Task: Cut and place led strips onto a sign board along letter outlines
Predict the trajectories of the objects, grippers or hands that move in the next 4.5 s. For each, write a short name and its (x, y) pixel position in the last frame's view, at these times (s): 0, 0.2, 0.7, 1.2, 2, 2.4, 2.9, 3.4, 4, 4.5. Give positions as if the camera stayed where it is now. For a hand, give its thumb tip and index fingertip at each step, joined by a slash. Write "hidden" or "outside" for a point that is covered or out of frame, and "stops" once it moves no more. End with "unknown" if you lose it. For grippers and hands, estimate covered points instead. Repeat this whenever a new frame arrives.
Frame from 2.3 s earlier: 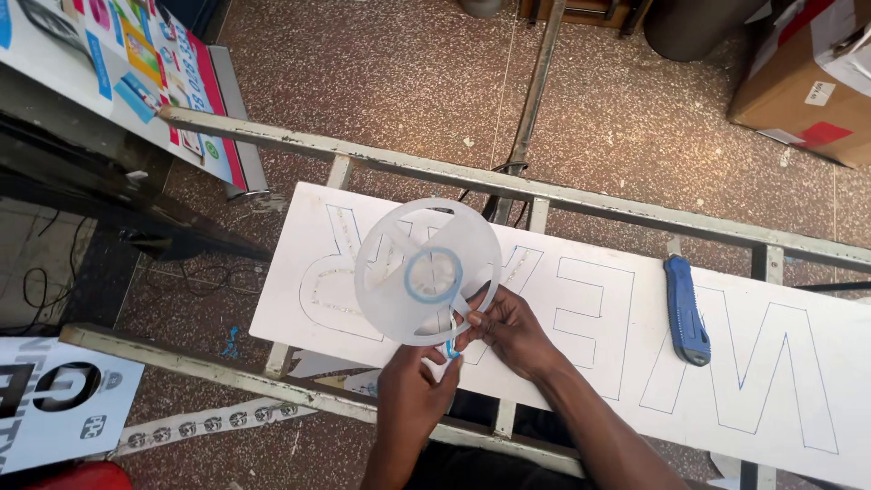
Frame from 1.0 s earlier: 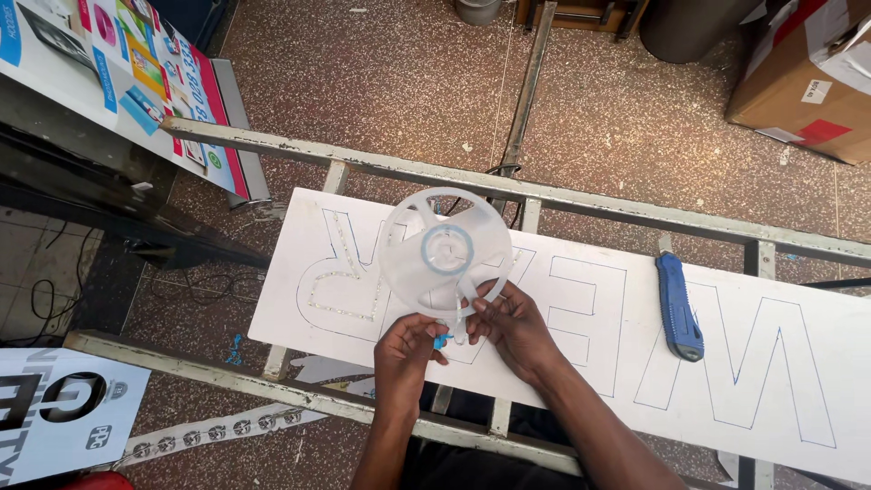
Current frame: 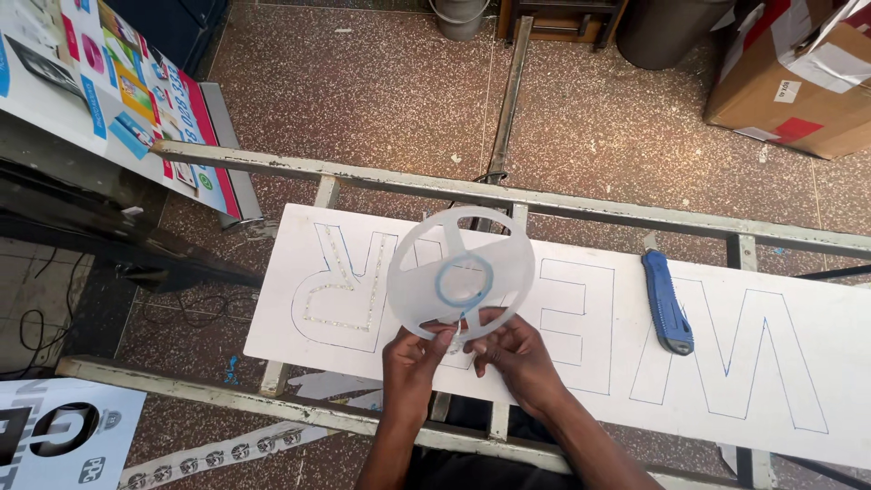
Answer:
translucent white plastic reel: (461, 276) (456, 271) (425, 279) (394, 291) (411, 322) (425, 296) (383, 306) (397, 311) (377, 292) (419, 313)
LED strip with blue backing: (461, 335) (459, 343) (445, 343) (457, 356) (454, 351) (461, 345) (473, 357) (462, 368) (481, 355) (448, 408)
left hand: (450, 333)/(453, 324) (451, 337)/(455, 332) (381, 311)/(387, 306) (333, 299)/(340, 291) (363, 292)/(360, 271) (411, 328)/(411, 303) (349, 310)/(345, 289) (353, 340)/(349, 277) (339, 302)/(346, 291) (372, 317)/(373, 290)
right hand: (473, 345)/(475, 321) (459, 349)/(463, 350) (458, 351)/(456, 349) (465, 357)/(447, 347) (456, 358)/(458, 382) (462, 351)/(443, 346) (471, 355)/(460, 334) (460, 351)/(454, 366) (495, 368)/(491, 391) (459, 376)/(457, 396)

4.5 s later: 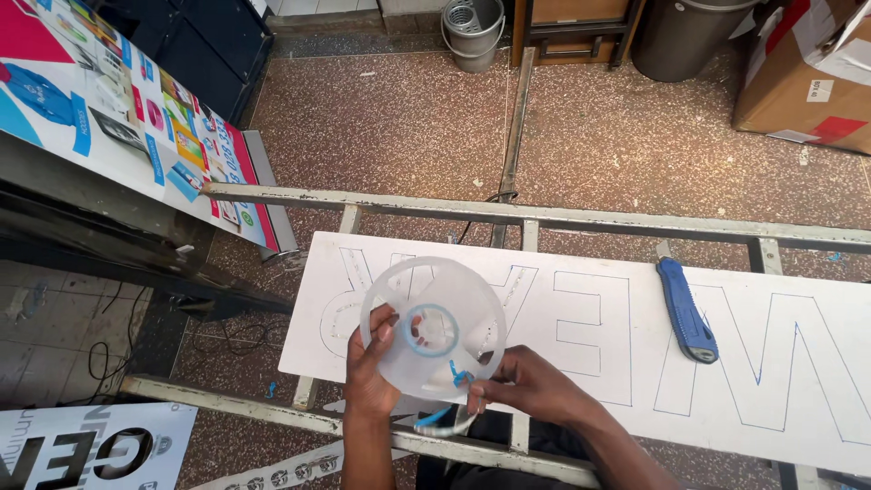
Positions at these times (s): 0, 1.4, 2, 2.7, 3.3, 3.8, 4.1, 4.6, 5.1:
translucent white plastic reel: (433, 328) (426, 312) (445, 337) (436, 344) (439, 305) (360, 270) (396, 177) (606, 326) (606, 326)
LED strip with blue backing: (460, 416) (517, 393) (435, 410) (522, 405) (511, 412) (623, 334) (635, 312) (639, 431) (528, 347)
left hand: (388, 332)/(390, 308) (410, 341)/(395, 312) (411, 350)/(401, 303) (405, 343)/(394, 318) (442, 338)/(438, 318) (323, 278)/(320, 274) (351, 204)/(347, 183) (568, 298)/(563, 255) (464, 367)/(465, 367)
right hand: (469, 385)/(469, 406) (499, 369)/(492, 380) (502, 358)/(513, 381) (528, 363)/(523, 313) (495, 338)/(492, 379) (724, 381)/(692, 402) (621, 408)/(603, 399) (629, 404)/(607, 404) unknown

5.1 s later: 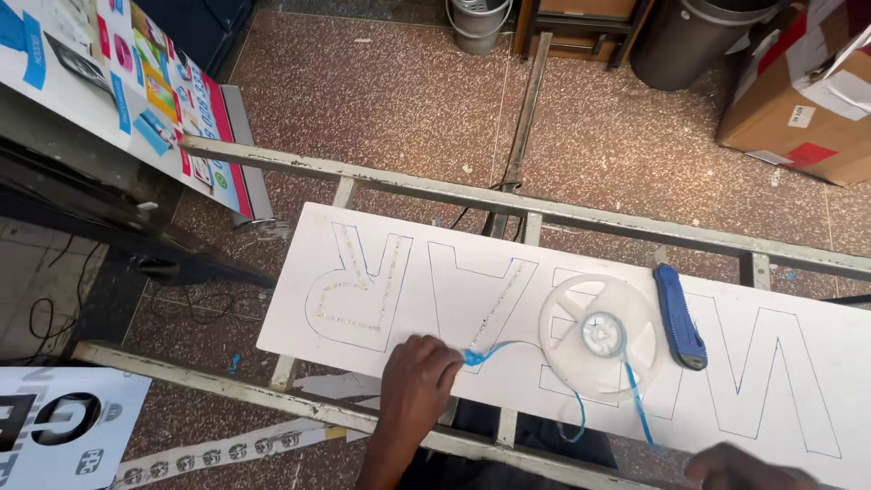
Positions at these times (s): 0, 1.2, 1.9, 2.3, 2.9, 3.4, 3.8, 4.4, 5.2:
LED strip with blue backing: (524, 348) (477, 367) (474, 367) (475, 362) (469, 356) stops
left hand: (456, 364)/(457, 363) (475, 365)/(467, 352) (467, 361)/(463, 356) (460, 362)/(461, 360) (457, 365)/(457, 360) (472, 360)/(462, 359) (465, 361)/(463, 355) (454, 378)/(466, 359) (458, 400)/(468, 362)

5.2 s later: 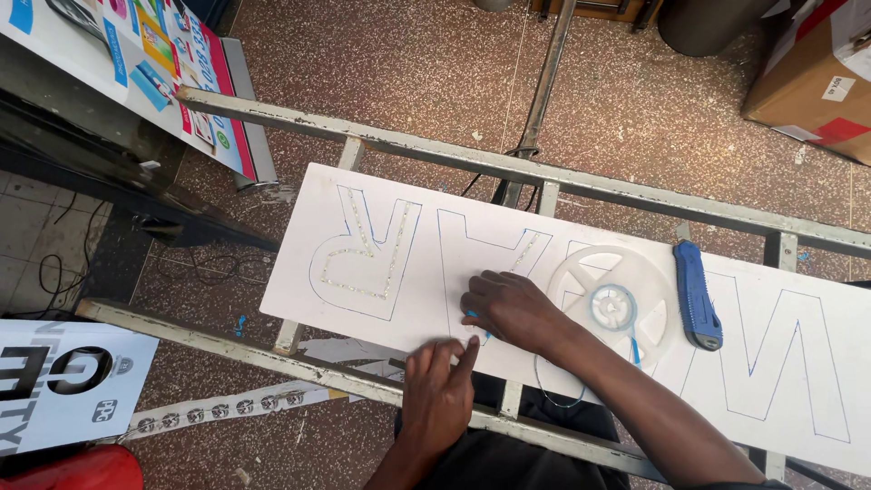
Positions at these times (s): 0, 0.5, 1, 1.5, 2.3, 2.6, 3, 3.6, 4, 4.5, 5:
LED strip with blue backing: (475, 328) (473, 324) (471, 320) (470, 305) (472, 276) (473, 288) (468, 300) (461, 291) (458, 288) stops
left hand: (464, 372)/(475, 335) (459, 373)/(468, 332) (460, 374)/(467, 332) (466, 374)/(467, 331) (469, 368)/(466, 325) (468, 363)/(468, 322) (469, 366)/(467, 325) (473, 367)/(468, 325) (477, 371)/(469, 323) (477, 376)/(468, 323) (483, 374)/(469, 322)
right hand: (464, 319)/(478, 314) (464, 321)/(473, 315) (462, 315)/(468, 307) (459, 289)/(463, 286) (497, 195)/(497, 202) (477, 230)/(470, 228) (476, 295)/(477, 288) (466, 270)/(462, 267) (454, 270)/(463, 259) (451, 266)/(463, 255) (449, 263)/(463, 247)

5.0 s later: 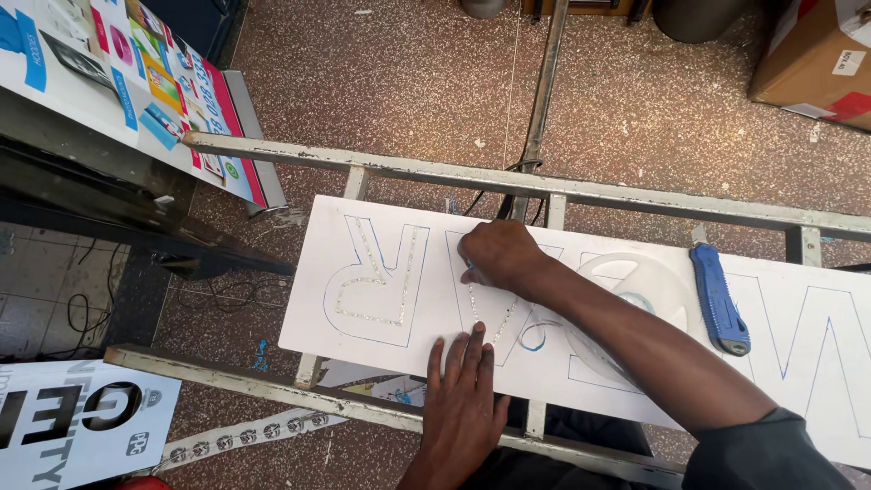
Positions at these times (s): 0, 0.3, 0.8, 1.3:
LED strip with blue backing: (474, 302) (474, 290) (470, 272) (463, 251)
left hand: (508, 395)/(489, 343) (524, 391)/(484, 323) (519, 356)/(483, 302) (523, 340)/(480, 286)
right hand: (464, 282)/(477, 264) (464, 278)/(478, 257) (453, 248)/(471, 233) (465, 204)/(471, 224)

